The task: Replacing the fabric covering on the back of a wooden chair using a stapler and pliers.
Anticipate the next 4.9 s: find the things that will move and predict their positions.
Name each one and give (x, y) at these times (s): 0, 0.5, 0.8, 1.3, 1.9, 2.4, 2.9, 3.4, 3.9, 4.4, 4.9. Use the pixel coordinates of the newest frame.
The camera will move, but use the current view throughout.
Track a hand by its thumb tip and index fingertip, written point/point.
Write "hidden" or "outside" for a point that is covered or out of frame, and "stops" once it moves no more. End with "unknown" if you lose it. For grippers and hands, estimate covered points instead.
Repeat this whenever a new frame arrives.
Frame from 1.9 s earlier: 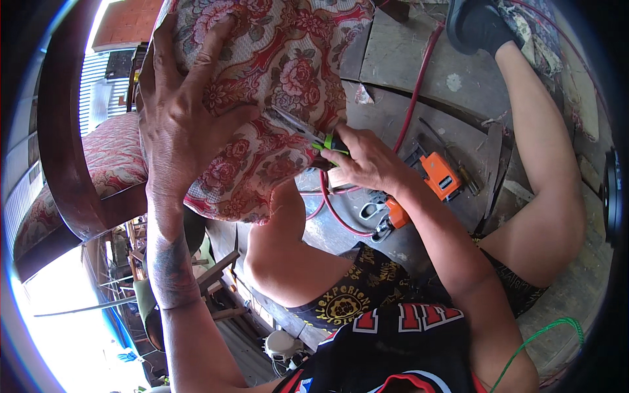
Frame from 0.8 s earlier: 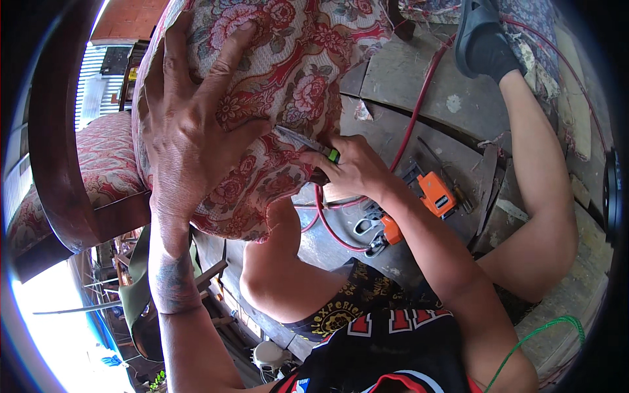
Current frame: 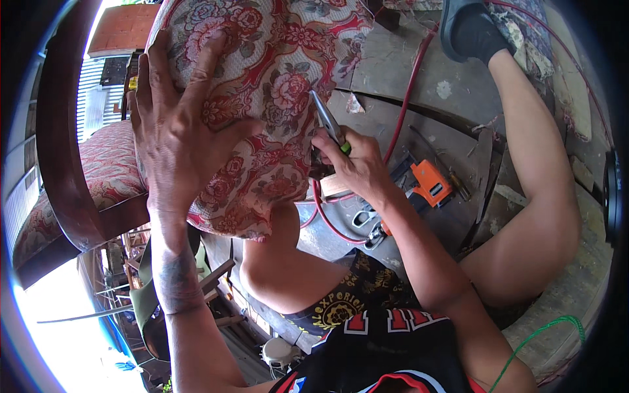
green-handled long-nose pliers: (339, 138) (447, 97) (454, 73) (462, 84) stops
long yellow-handled screwdriver: (444, 164) (444, 164) (444, 164) (429, 144) (331, 103) (316, 121) (335, 143) (332, 149) (327, 152) (321, 154) (317, 164)
red floral upholstery fabric: (246, 106) (249, 103) (249, 102) (269, 101) (245, 97) (232, 97) (231, 100) (231, 100) (231, 100) (223, 98) (223, 102)
left hand: (243, 122)/(234, 36) (247, 115)/(237, 34) (259, 109)/(237, 37) (271, 83)/(228, 30) (258, 93)/(231, 30) (272, 101)/(233, 71) (281, 102)/(296, 96) (279, 105)/(287, 91) (275, 105)/(285, 94) (245, 126)/(242, 90) (247, 130)/(242, 92)
right hand: (317, 141)/(326, 146) (446, 107)/(451, 99) (455, 86)/(458, 65) (431, 138)/(434, 134) (335, 114)/(333, 110) (324, 129)/(321, 121) (351, 163)/(336, 148) (352, 176)/(337, 147) (343, 181)/(329, 155) (341, 184)/(332, 158) (337, 198)/(325, 178)

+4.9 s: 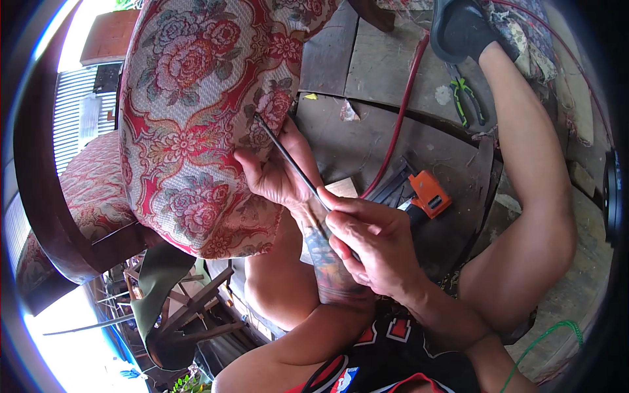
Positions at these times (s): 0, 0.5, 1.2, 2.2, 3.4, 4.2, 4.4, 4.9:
long yellow-handled screwdriver: (310, 187) (310, 180) (323, 176) (328, 151) (347, 144) (331, 152) stops
red floral upholstery fabric: (206, 126) (207, 125) (207, 124) (211, 114) (205, 119) stops
left hand: (234, 155)/(228, 109) (234, 156)/(230, 108) (231, 160)/(231, 109) (259, 112)/(270, 87) (263, 107)/(269, 88) (339, 203)/(332, 178) (329, 193)/(322, 170) (262, 108)/(263, 90)
right hand: (332, 224)/(318, 203) (332, 210)/(319, 186) (358, 180)/(331, 191) (352, 177)/(340, 162) (364, 170)/(351, 142) (354, 184)/(345, 162) (356, 181)/(342, 157) (359, 180)/(344, 153)

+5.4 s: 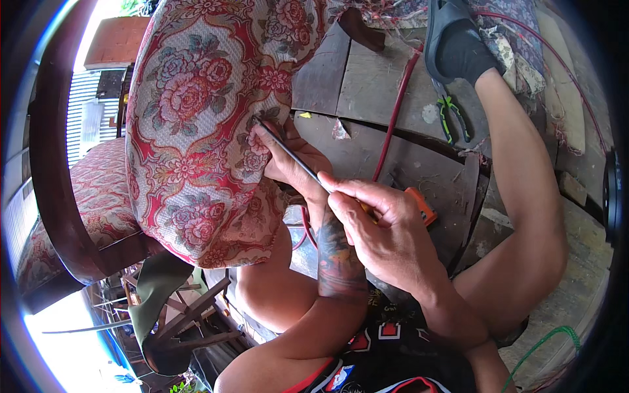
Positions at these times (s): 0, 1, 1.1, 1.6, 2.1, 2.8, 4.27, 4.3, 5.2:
long yellow-handled screwdriver: (314, 177) (315, 176) (315, 175) (314, 175) (319, 169) (326, 172) (319, 182) (319, 183) (323, 176)
right hand: (336, 201)/(324, 177) (335, 201)/(325, 178) (335, 201)/(325, 177) (335, 200)/(324, 177) (339, 189)/(324, 172) (348, 194)/(334, 177) (344, 192)/(323, 180) (344, 192)/(321, 180) (339, 194)/(325, 174)

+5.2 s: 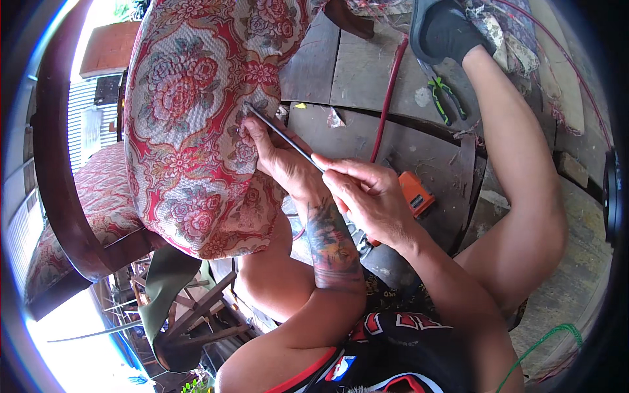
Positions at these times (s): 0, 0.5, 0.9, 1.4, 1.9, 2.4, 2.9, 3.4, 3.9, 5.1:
long yellow-handled screwdriver: (313, 162) (312, 167) (310, 170) (310, 170) (314, 158) (309, 159) (301, 154) (307, 141) (293, 119) (301, 157)
left hand: (243, 125)/(255, 112) (244, 123)/(257, 112) (242, 124)/(253, 109) (242, 124)/(253, 110) (247, 125)/(253, 110) (248, 129)/(254, 114) (248, 127)/(254, 113) (252, 127)/(251, 115) (251, 132)/(253, 118) (234, 151)/(243, 120)
right hand: (329, 179)/(315, 161) (325, 179)/(311, 167) (324, 183)/(311, 173) (323, 181)/(311, 169) (331, 170)/(318, 161) (330, 167)/(313, 161) (330, 163)/(313, 167) (323, 149)/(327, 167) (304, 123)/(316, 134) (311, 159)/(319, 167)

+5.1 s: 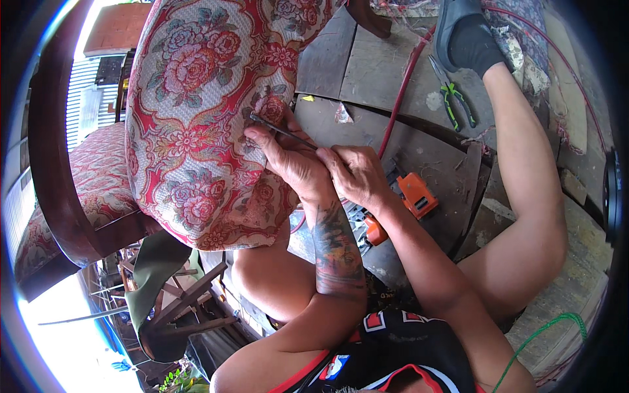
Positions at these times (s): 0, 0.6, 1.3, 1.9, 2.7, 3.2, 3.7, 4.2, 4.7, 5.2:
green-handled long-nose pliers: (451, 94) (451, 94) (451, 94) (462, 99) (325, 121) (322, 119) (320, 118) (312, 119) (323, 112) (324, 144)
long yellow-handled screwdriver: (314, 147) (306, 131) (383, 156) (339, 172) stops
left hand: (244, 135)/(254, 104) (246, 137)/(261, 118) (246, 133)/(254, 104) (247, 135)/(255, 104) (265, 112)/(268, 99) (266, 113)/(267, 101) (267, 114)/(264, 101) (265, 119)/(265, 104) (266, 125)/(263, 107) (256, 134)/(267, 111)
right hand: (321, 151)/(327, 161) (311, 137)/(319, 147) (389, 157)/(390, 155) (406, 109)/(419, 102) (324, 141)/(332, 139) (325, 139)/(326, 130) (318, 139)/(322, 135) (298, 137)/(304, 129) (305, 123)/(310, 115) (316, 154)/(326, 136)

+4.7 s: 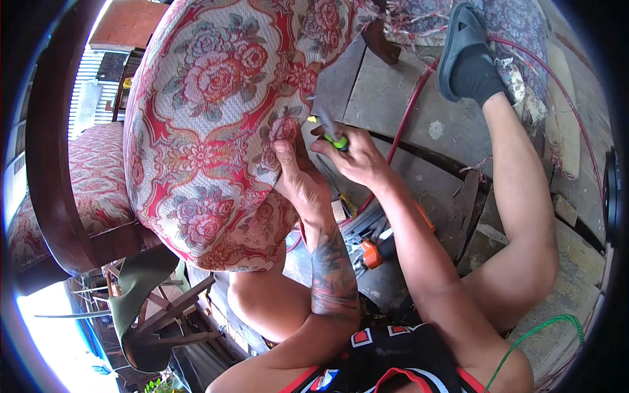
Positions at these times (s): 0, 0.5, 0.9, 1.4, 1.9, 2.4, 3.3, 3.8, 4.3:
green-handled long-nose pliers: (335, 137) (334, 168) (326, 159) (324, 162) (317, 155) (313, 152) (312, 152) (316, 153) (314, 158)
left hand: (277, 145)/(272, 125) (265, 153)/(275, 130) (266, 152)/(278, 128) (265, 153)/(275, 126) (264, 156)/(272, 126) (264, 154)/(276, 124) (262, 150)/(274, 121) (260, 153)/(277, 122) (270, 152)/(293, 129)
right hand: (313, 146)/(318, 138) (323, 178)/(332, 160) (316, 176)/(330, 165) (315, 181)/(333, 171) (299, 162)/(313, 157) (300, 157)/(310, 149) (302, 155)/(305, 147) (303, 171)/(308, 162) (297, 174)/(319, 182)

